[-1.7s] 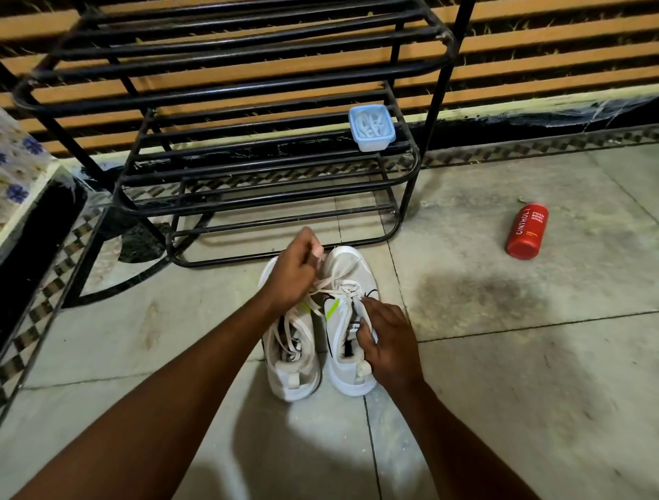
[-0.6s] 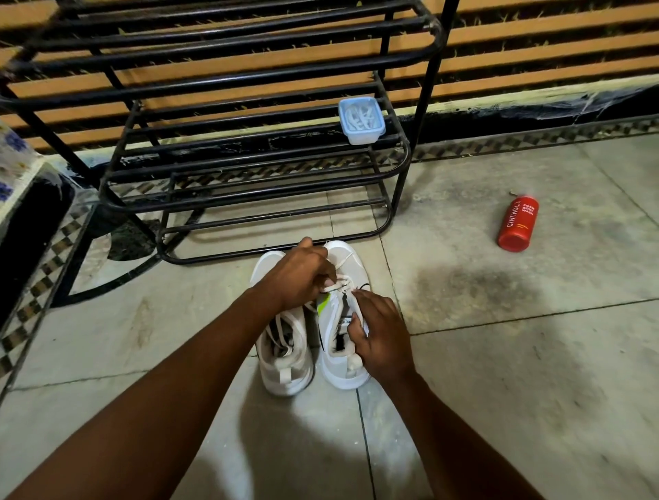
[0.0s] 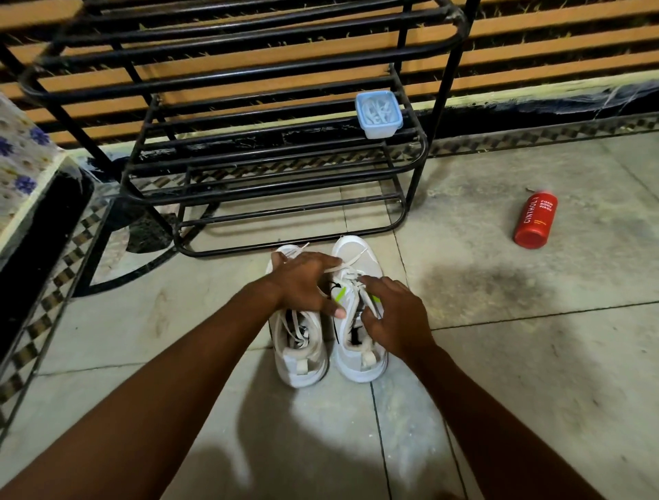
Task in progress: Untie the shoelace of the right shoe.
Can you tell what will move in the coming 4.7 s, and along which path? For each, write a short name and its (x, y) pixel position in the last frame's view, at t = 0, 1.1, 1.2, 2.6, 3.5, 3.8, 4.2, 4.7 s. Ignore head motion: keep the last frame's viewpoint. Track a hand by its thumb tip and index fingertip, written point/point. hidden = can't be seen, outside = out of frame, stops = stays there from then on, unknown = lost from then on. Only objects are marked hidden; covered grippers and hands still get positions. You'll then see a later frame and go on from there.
white shoelace: (348, 275) (363, 278) (361, 277) (367, 272) (362, 277) (364, 273) (382, 269) (377, 264)
right hand: (365, 311)/(362, 280) (380, 278)/(365, 273) (372, 276)/(368, 274) (384, 247)/(383, 256) (372, 283)/(380, 287) (378, 271)/(373, 274) (405, 222)/(404, 229) (403, 256)/(394, 243)

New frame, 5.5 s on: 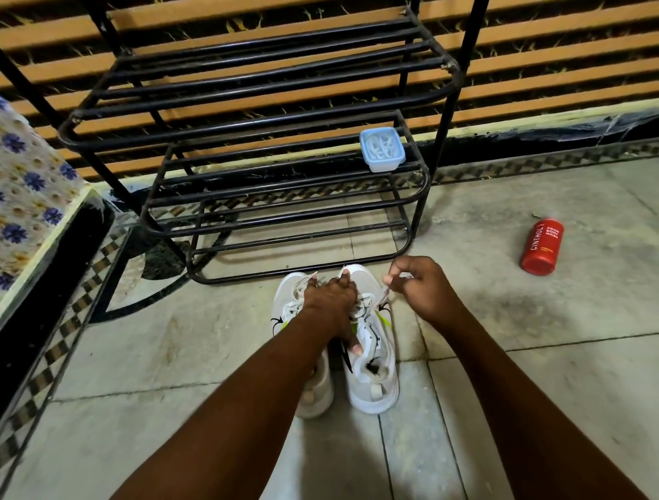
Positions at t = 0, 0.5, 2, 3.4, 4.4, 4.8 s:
white shoelace: (382, 297) (393, 297) (406, 313) (408, 312) (367, 303) (377, 307)
left hand: (359, 350)/(353, 280) (358, 351)/(353, 279) (353, 329)/(356, 313) (358, 306)/(361, 305) (332, 252)/(338, 253) (370, 307)/(357, 294)
right hand: (384, 279)/(394, 285) (417, 288)/(425, 284) (380, 332)/(379, 314) stops

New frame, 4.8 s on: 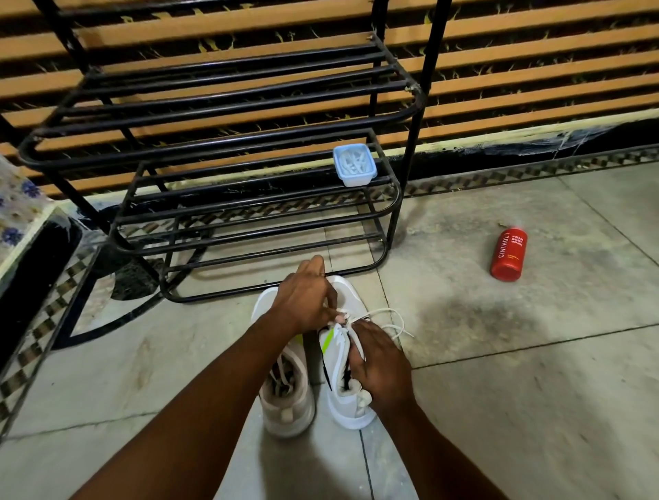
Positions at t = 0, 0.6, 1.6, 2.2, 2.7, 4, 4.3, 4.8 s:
white shoelace: (355, 319) (328, 306) (357, 318) (345, 317) (333, 313) (334, 319) (344, 320) (337, 324)
left hand: (348, 319)/(335, 307) (279, 256)/(281, 253) (331, 304)/(337, 289) (334, 306)/(344, 302) (306, 292)/(314, 278) (331, 342)/(334, 305) (329, 343)/(333, 299) (325, 343)/(328, 293)
right hand: (356, 345)/(354, 329) (354, 346)/(355, 329) (356, 343)/(355, 327) (356, 343)/(354, 327) (356, 342)/(354, 326) (350, 350)/(354, 333) (347, 332)/(349, 308) (349, 335)/(340, 327)

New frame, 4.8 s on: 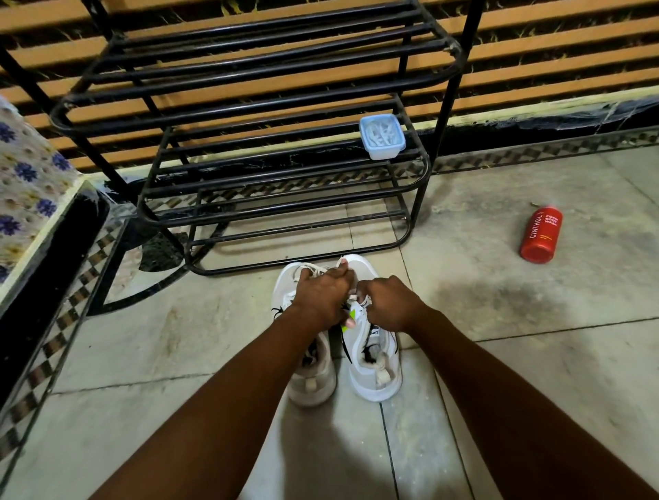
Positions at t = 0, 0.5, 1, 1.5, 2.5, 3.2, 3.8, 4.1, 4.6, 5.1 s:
white shoelace: (359, 300) (370, 292) (373, 288) (374, 283) (368, 293) (374, 290) (383, 252) (371, 291) (368, 288) (382, 273)
left hand: (347, 318)/(350, 270) (349, 319)/(353, 277) (348, 318)/(353, 277) (350, 318)/(350, 274) (350, 321)/(351, 277) (351, 321)/(350, 277) (350, 319)/(352, 276) (350, 319)/(349, 275) (349, 317)/(351, 279) (349, 320)/(352, 289)
right hand: (371, 311)/(362, 304) (371, 309)/(383, 298) (380, 278)/(392, 282) (395, 267)/(390, 272) (393, 287)/(382, 283) (390, 284)/(385, 276) (414, 214)/(406, 215) (384, 287)/(381, 275) (388, 280)/(380, 273) (409, 229)/(403, 230)

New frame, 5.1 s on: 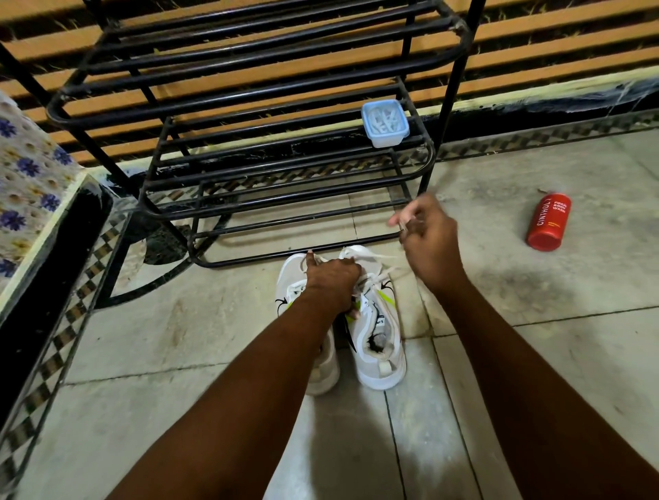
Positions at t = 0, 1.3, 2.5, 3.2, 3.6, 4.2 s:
white shoelace: (385, 263) (381, 274) (408, 277) (411, 277) (369, 273) (399, 284)
left hand: (353, 311)/(356, 279) (354, 311)/(360, 259) (348, 300)/(347, 272) (335, 280)/(346, 271) (328, 232)/(353, 218) (354, 283)/(347, 270)
right hand: (413, 218)/(407, 219) (389, 266)/(406, 268) (370, 306)/(374, 290) (372, 314)/(373, 295) stops

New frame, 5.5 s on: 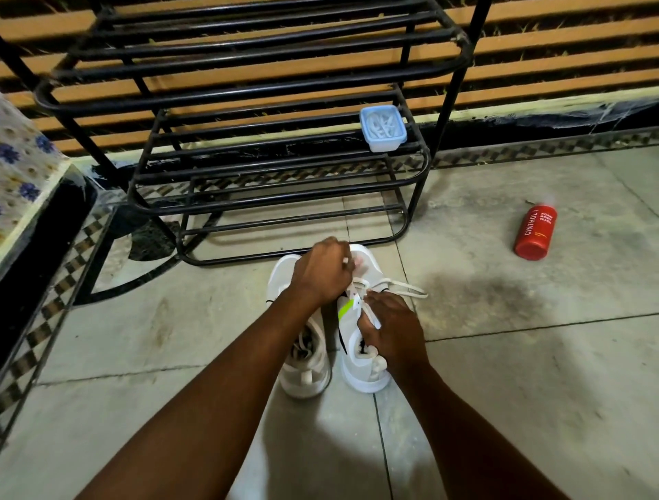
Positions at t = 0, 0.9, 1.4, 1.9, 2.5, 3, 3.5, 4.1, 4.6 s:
white shoelace: (368, 283) (353, 238) (355, 283) (345, 251) (348, 283) (338, 270) (346, 234) (371, 195) (421, 227)
left hand: (354, 261)/(347, 261) (330, 183)/(343, 189) (352, 283)/(341, 271) (319, 241)/(340, 228) (340, 283)/(338, 271) (323, 272)/(332, 263) (343, 208)/(344, 209) (368, 140)/(375, 147) (404, 227)/(407, 241)
right hand: (364, 315)/(367, 302) (363, 315)/(366, 301) (364, 315)/(368, 302) (366, 314)/(369, 302) (367, 314)/(372, 299) (371, 311)/(378, 296) (363, 305)/(374, 301) (384, 248)/(379, 255) (450, 201)/(441, 206)

